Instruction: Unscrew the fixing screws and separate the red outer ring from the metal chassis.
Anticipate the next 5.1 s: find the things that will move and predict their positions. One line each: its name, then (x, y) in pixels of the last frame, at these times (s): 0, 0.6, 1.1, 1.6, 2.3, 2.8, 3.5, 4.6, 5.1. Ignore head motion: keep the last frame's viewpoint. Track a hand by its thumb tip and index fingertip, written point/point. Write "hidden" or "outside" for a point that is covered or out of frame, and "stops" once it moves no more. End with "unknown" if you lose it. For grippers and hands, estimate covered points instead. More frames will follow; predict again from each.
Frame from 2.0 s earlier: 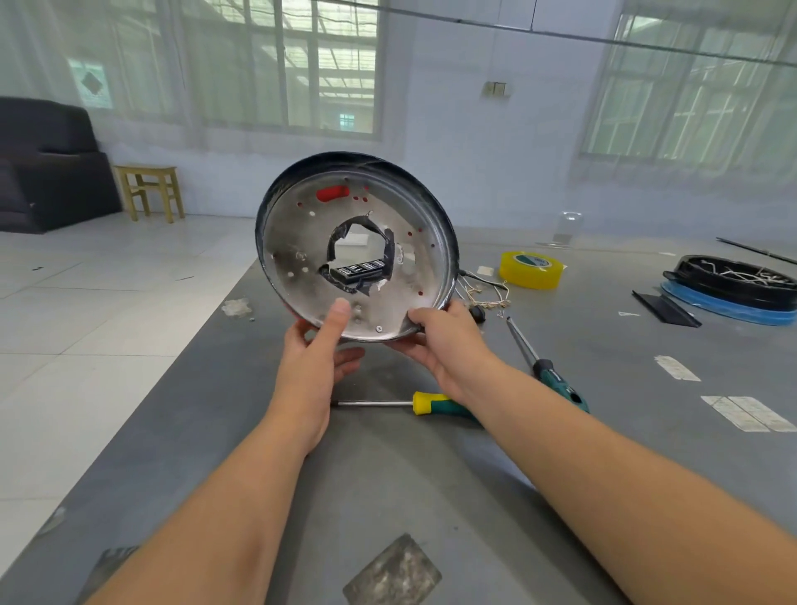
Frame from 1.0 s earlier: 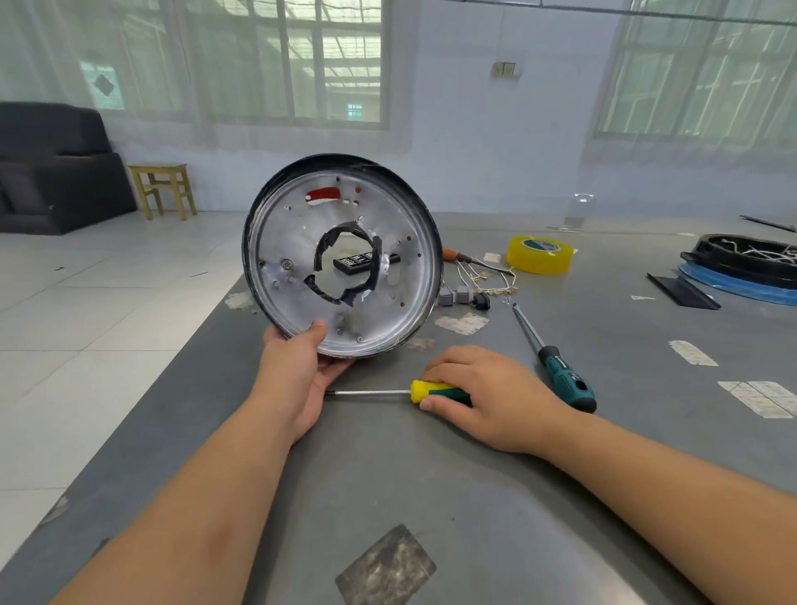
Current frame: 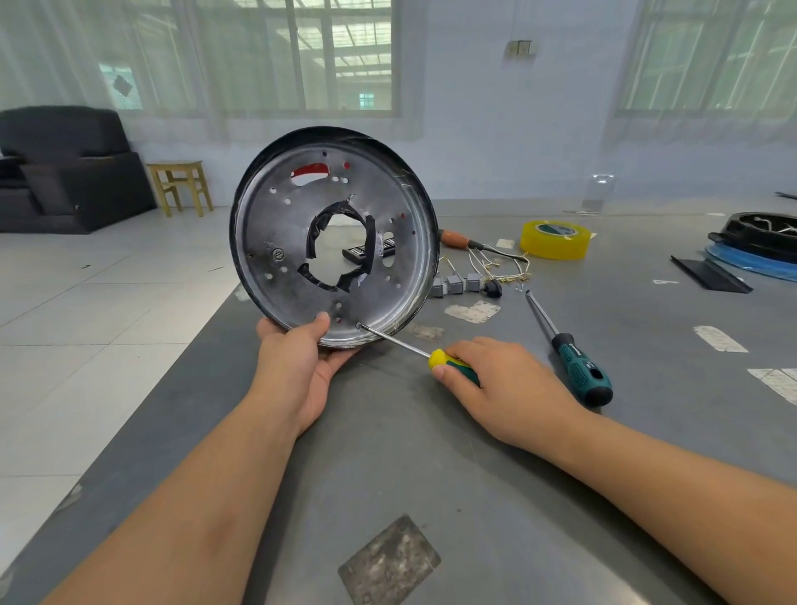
round black metal chassis: (334, 238) (358, 232) (367, 230) (363, 234) (327, 238) (339, 245) stops
red plastic outer ring: (310, 170) (264, 205) (272, 205) (272, 210) (236, 223) (250, 229) (253, 241) stops
yellow and green screwdriver: (438, 359) (433, 363) (440, 363) (437, 351) (427, 321) (431, 325) stops
left hand: (329, 324)/(307, 307) (335, 313)/(306, 290) (337, 308)/(307, 281) (335, 309)/(307, 289) (310, 311)/(280, 301) (315, 312)/(286, 302) (318, 312)/(290, 303) stops
right hand: (435, 364)/(447, 371) (430, 353)/(453, 390) (432, 350)/(432, 382) (436, 368)/(453, 360) (458, 304)/(461, 296) (465, 315)/(476, 299) (482, 301)/(465, 271) (487, 317)/(479, 273) (484, 308)/(482, 281)

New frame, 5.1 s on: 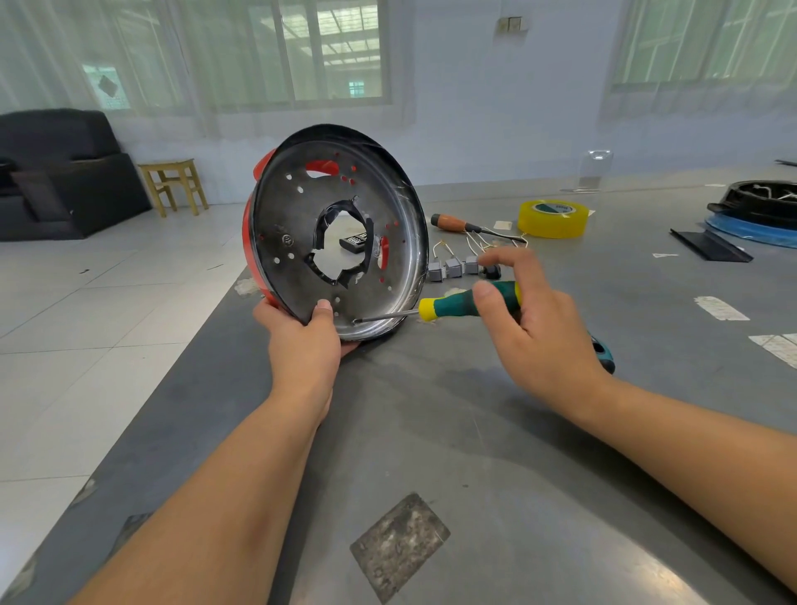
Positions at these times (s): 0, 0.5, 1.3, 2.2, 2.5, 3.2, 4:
round black metal chassis: (339, 233) (339, 233) (337, 232) (329, 231) (318, 229) (338, 226) (353, 225)
red plastic outer ring: (248, 232) (247, 231) (246, 232) (238, 234) (225, 233) (244, 231) (261, 225)
yellow and green screwdriver: (435, 308) (433, 309) (437, 309) (447, 309) (448, 334) (420, 364) (426, 363)
right hand: (483, 286)/(480, 260) (483, 284)/(477, 244) (481, 300)/(494, 255) (489, 295)/(491, 278) (487, 307)/(485, 297) (412, 331)/(421, 328) (360, 305)/(369, 303)

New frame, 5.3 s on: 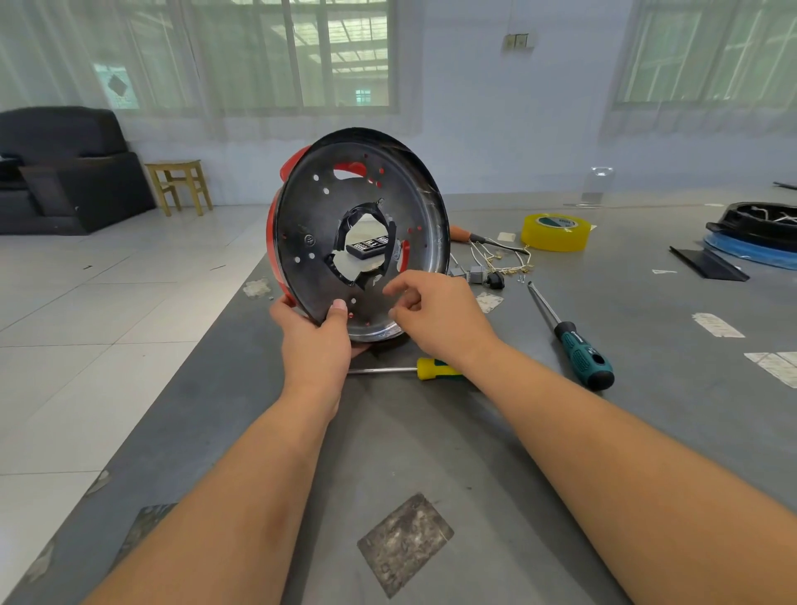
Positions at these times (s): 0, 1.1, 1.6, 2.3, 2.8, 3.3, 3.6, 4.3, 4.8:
red plastic outer ring: (273, 230) (285, 231) (279, 234) (279, 237) (278, 235) (281, 235) (283, 234) (270, 165) (360, 170)
yellow and green screwdriver: (431, 368) (431, 368) (431, 368) (431, 368) (431, 368) (431, 368) (431, 368) (451, 365) (551, 317)
teal and black screwdriver: (567, 333) (567, 333) (567, 333) (567, 333) (567, 333) (578, 344) (623, 353) (734, 366) (734, 366)
right hand: (396, 309)/(386, 298) (513, 262)/(513, 264) (557, 291)/(555, 292) (533, 283)/(534, 283) (536, 276)/(535, 275) (550, 325)/(550, 319) (609, 332)/(607, 334) (452, 368)/(456, 355) (560, 351)/(561, 333)

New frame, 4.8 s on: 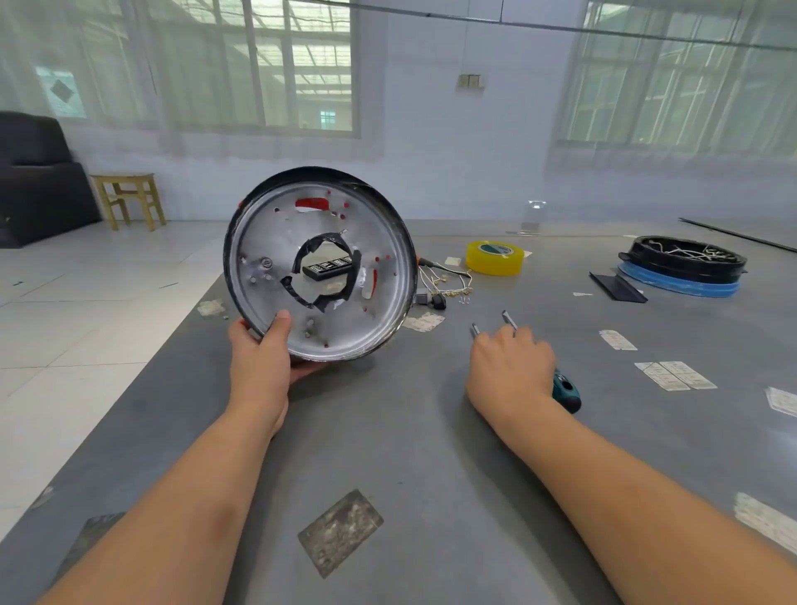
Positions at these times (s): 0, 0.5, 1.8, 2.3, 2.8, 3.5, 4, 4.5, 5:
round black metal chassis: (320, 264) (353, 286) (389, 315) (422, 300) (415, 261) (406, 336) (396, 355) (400, 359) (419, 353)
red plastic outer ring: (311, 203) (371, 275) (238, 277) (230, 361) (223, 362) (208, 364) (208, 364) (205, 359) (221, 364)
yellow and green screwdriver: (477, 334) (501, 360) stops
left hand: (284, 313)/(269, 310) (280, 295)/(292, 312) (244, 328)/(217, 300) (252, 408)/(234, 385) (328, 344)/(304, 291) (408, 413)/(405, 338) (400, 422)/(393, 351) (276, 382)/(271, 356) (274, 420)/(280, 395)
right hand: (487, 363)/(489, 348) (387, 367)/(357, 320) (419, 382)/(391, 352) (450, 366)/(420, 336) (420, 322)/(428, 300) (446, 325)/(476, 304) (373, 381)/(387, 329) (376, 412)/(387, 348) (376, 410)/(398, 371)

